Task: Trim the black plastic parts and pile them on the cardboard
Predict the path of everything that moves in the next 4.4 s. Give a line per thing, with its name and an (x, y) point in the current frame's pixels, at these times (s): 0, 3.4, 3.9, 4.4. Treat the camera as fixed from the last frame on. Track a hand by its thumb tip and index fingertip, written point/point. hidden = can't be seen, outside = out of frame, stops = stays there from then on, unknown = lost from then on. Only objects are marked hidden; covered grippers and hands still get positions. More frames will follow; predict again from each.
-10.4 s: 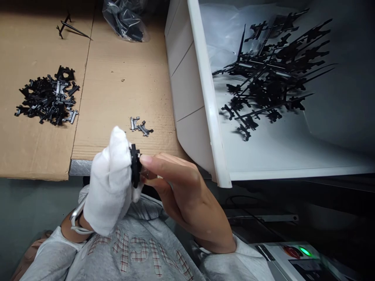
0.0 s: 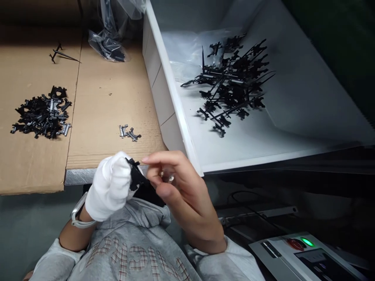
utility knife: (166, 176) (145, 172) (142, 173) (162, 181)
right hand: (146, 185)/(137, 164) (136, 170)/(136, 164) (131, 148)/(133, 152) (148, 163)/(145, 167)

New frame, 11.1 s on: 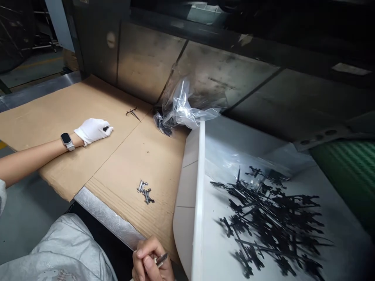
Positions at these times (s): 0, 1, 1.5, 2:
utility knife: (157, 263) (151, 267) (147, 270) (146, 273)
small black plastic bracket: (106, 128) (91, 130) (98, 128) (115, 130)
left hand: (112, 128)/(105, 133) (101, 102)/(95, 110) (101, 129)/(97, 132) (116, 133)/(110, 135)

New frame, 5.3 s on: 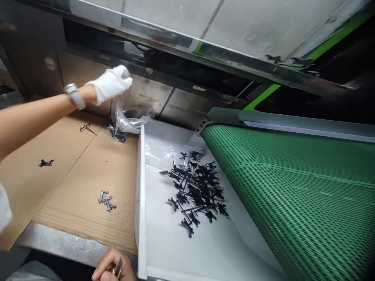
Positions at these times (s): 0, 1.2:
utility knife: (117, 270) outside
left hand: (132, 87)/(127, 82) (123, 110)/(118, 111)

